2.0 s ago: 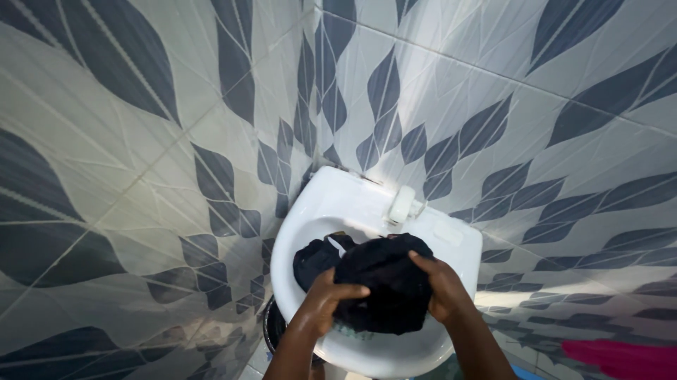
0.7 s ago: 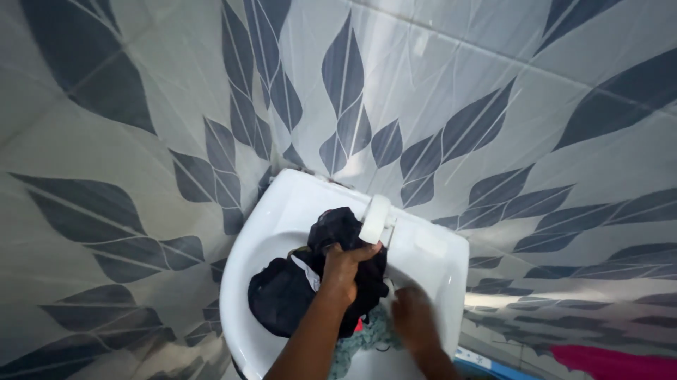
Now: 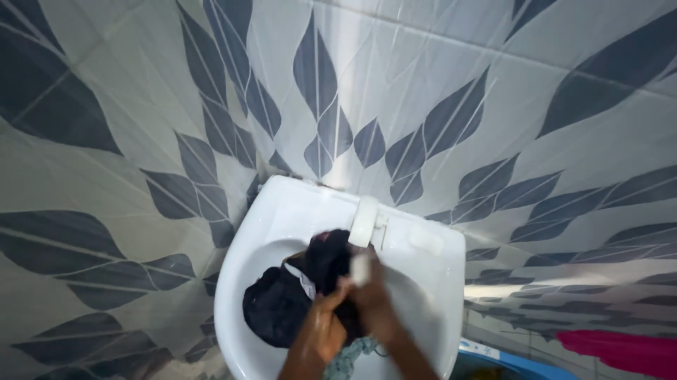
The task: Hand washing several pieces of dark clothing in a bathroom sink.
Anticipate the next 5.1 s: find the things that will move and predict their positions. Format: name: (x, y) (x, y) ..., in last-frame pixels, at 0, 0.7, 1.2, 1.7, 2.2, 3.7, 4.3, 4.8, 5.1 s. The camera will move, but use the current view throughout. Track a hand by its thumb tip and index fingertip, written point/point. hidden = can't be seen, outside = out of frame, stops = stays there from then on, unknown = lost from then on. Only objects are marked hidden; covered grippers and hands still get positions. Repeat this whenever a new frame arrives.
black garment: (333, 269) (347, 286) (324, 291) (350, 305) (357, 303) (348, 309) (344, 331) (345, 306) (351, 303)
white soap bar: (361, 268) (326, 275) (361, 297) (399, 320) stops
left hand: (342, 287)/(348, 273) (310, 280)/(340, 278) (324, 308)/(326, 279) (328, 287)/(346, 288) (329, 297)/(344, 298) unknown
right hand: (371, 277)/(376, 248) (328, 275)/(320, 263) (352, 313)/(346, 270) (316, 314)/(324, 298) (298, 299)/(310, 286) (284, 289)/(290, 292) (368, 255)/(355, 258) (370, 290)/(369, 293) (324, 283)/(322, 285)

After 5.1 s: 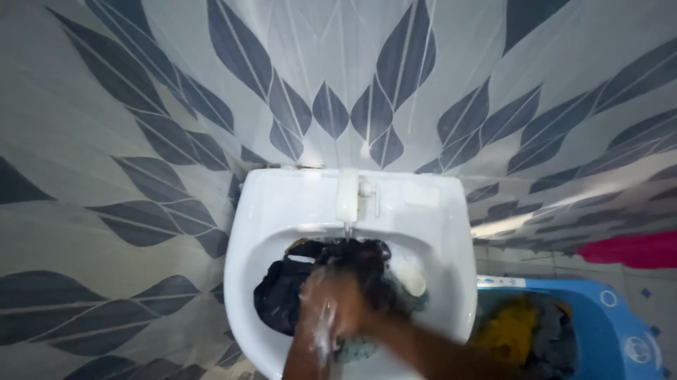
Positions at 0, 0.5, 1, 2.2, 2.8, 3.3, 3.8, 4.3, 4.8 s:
black garment: (362, 280) (356, 289) (349, 291) (397, 299) (335, 295) (321, 295) (340, 275) (340, 289) (383, 309)
left hand: (322, 283)/(329, 274) (320, 281)/(332, 279) (317, 277)/(304, 266) (332, 260)/(371, 249) (215, 215)/(271, 201) (301, 289)/(324, 274) (316, 253)/(339, 255) (284, 251)/(302, 244) (291, 255)/(312, 243)
right hand: (330, 269)/(328, 271) (313, 306)/(308, 300) (374, 281)/(386, 284) (354, 234)/(332, 233) (329, 203)/(333, 204) (332, 294)/(315, 266) (349, 250)/(346, 257) (360, 247)/(362, 235) (317, 311)/(321, 270)

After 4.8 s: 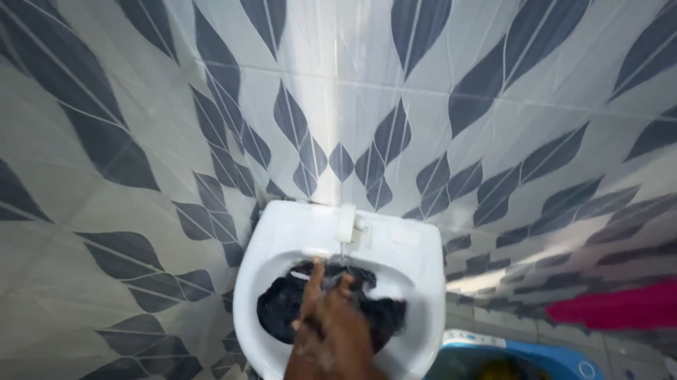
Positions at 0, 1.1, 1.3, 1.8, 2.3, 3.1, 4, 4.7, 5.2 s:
black garment: (370, 315) (316, 253) (325, 301) (348, 266) (356, 297) (364, 335) (295, 245) (331, 270) (365, 290)
left hand: (300, 264)/(317, 259) (313, 281)/(321, 269) (318, 312)/(337, 300) (326, 263)/(347, 263) (322, 267)/(341, 270) (330, 280)/(345, 279) (300, 242)/(292, 228) (341, 283)/(327, 261) (370, 325)/(360, 311)
right hand: (318, 307)/(324, 275) (302, 272)/(320, 227) (338, 292)/(315, 267) (341, 279)/(344, 270) (368, 272)/(366, 258) (335, 285)/(340, 275) (333, 247)/(328, 216) (344, 266)/(346, 254) (375, 265)/(369, 257)

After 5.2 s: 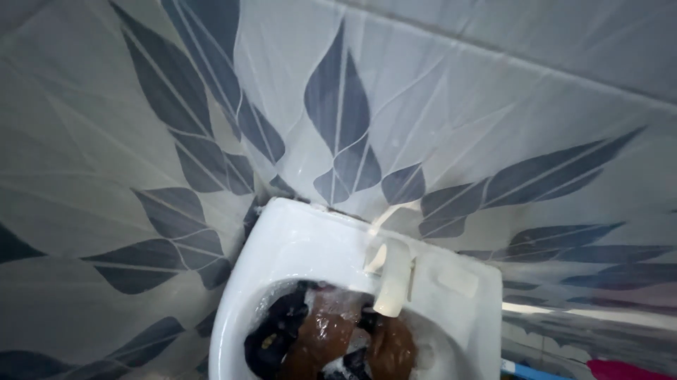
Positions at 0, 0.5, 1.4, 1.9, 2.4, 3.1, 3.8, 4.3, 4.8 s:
black garment: (358, 348) (347, 350) (344, 328) (345, 331) outside outside outside outside (364, 355)
left hand: outside/(342, 361) (326, 359)/(323, 346) unknown
right hand: (384, 336)/(378, 321) (368, 356)/(375, 338) (335, 358)/(349, 343) outside outside/(444, 361) outside outside outside outside

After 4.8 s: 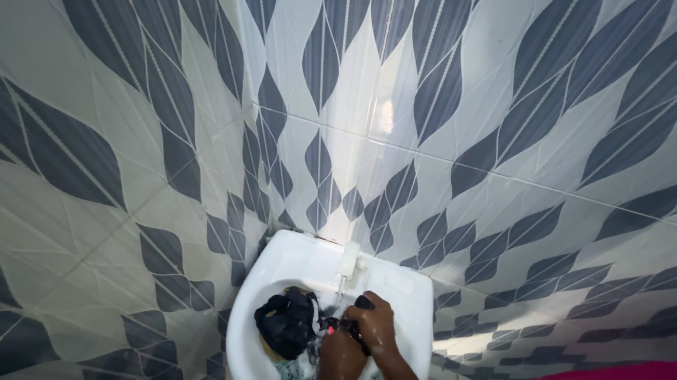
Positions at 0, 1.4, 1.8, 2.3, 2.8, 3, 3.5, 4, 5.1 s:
black garment: (357, 322) (388, 317) outside outside outside outside hidden hidden hidden
black garment with red trim: (287, 323) (287, 323) (287, 323) (287, 323) (287, 323) (287, 323) (287, 323) (299, 344) (350, 302)
left hand: (356, 379)/(352, 366) (388, 347)/(385, 311) outside outside outside outside outside (300, 352)/(300, 348) (330, 318)/(357, 312)
right hand: (347, 312)/(353, 310) (402, 326)/(412, 311) outside outside outside outside outside (343, 368)/(343, 351) (340, 283)/(337, 263)

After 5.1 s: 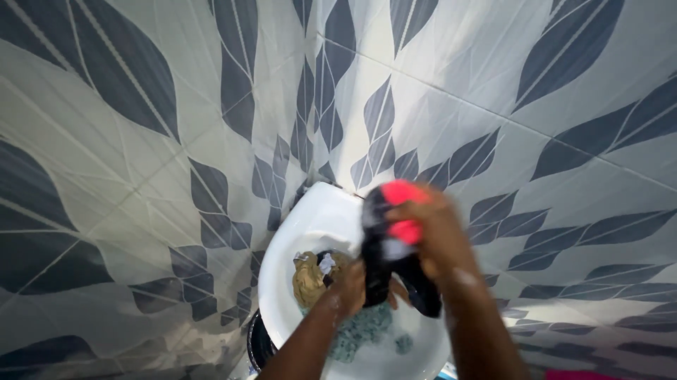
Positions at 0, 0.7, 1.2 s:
black garment with red trim: (394, 243) (345, 271) (371, 274)
left hand: (371, 252)/(397, 254) (347, 264)/(367, 286) (341, 252)/(335, 258)
right hand: (398, 214)/(396, 197) (367, 291)/(372, 284) (405, 260)/(400, 252)

